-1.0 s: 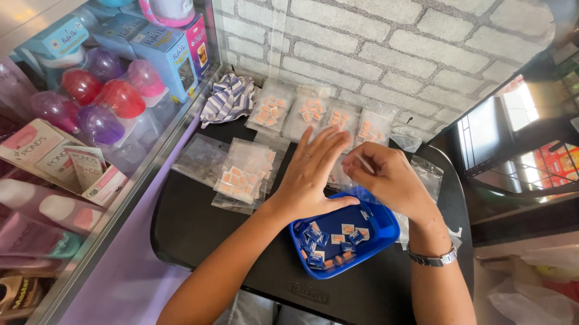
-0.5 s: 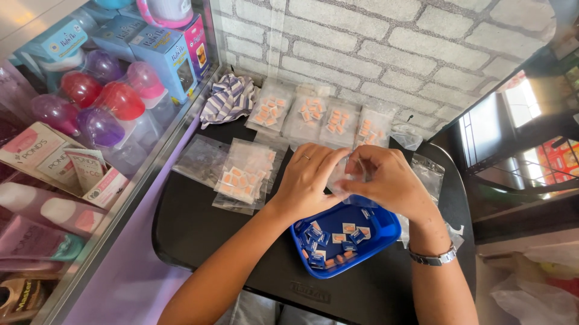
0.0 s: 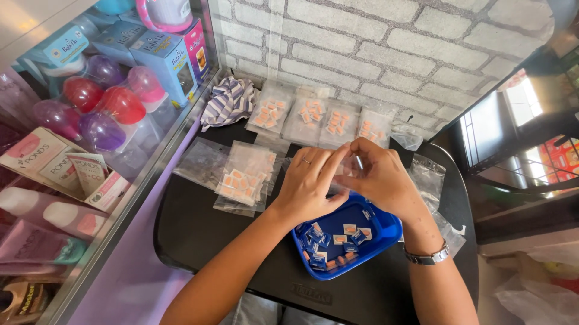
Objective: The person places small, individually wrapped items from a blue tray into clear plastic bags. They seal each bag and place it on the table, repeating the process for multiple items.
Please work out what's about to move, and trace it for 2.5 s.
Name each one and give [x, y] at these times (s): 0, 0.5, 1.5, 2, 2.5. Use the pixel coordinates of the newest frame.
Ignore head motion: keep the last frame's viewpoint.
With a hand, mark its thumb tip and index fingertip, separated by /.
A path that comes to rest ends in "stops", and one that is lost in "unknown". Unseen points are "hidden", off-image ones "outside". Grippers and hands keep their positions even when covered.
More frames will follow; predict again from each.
small clear plastic bag: [345, 173] [338, 183] [337, 184] [346, 181] [399, 183]
left hand: [345, 191]/[345, 145] [357, 215]/[347, 164] [343, 194]/[363, 189] [358, 198]/[371, 184] [407, 189]/[420, 161]
right hand: [338, 176]/[349, 158] [344, 185]/[355, 170] [358, 172]/[386, 165] [371, 202]/[364, 183] [445, 205]/[447, 188]

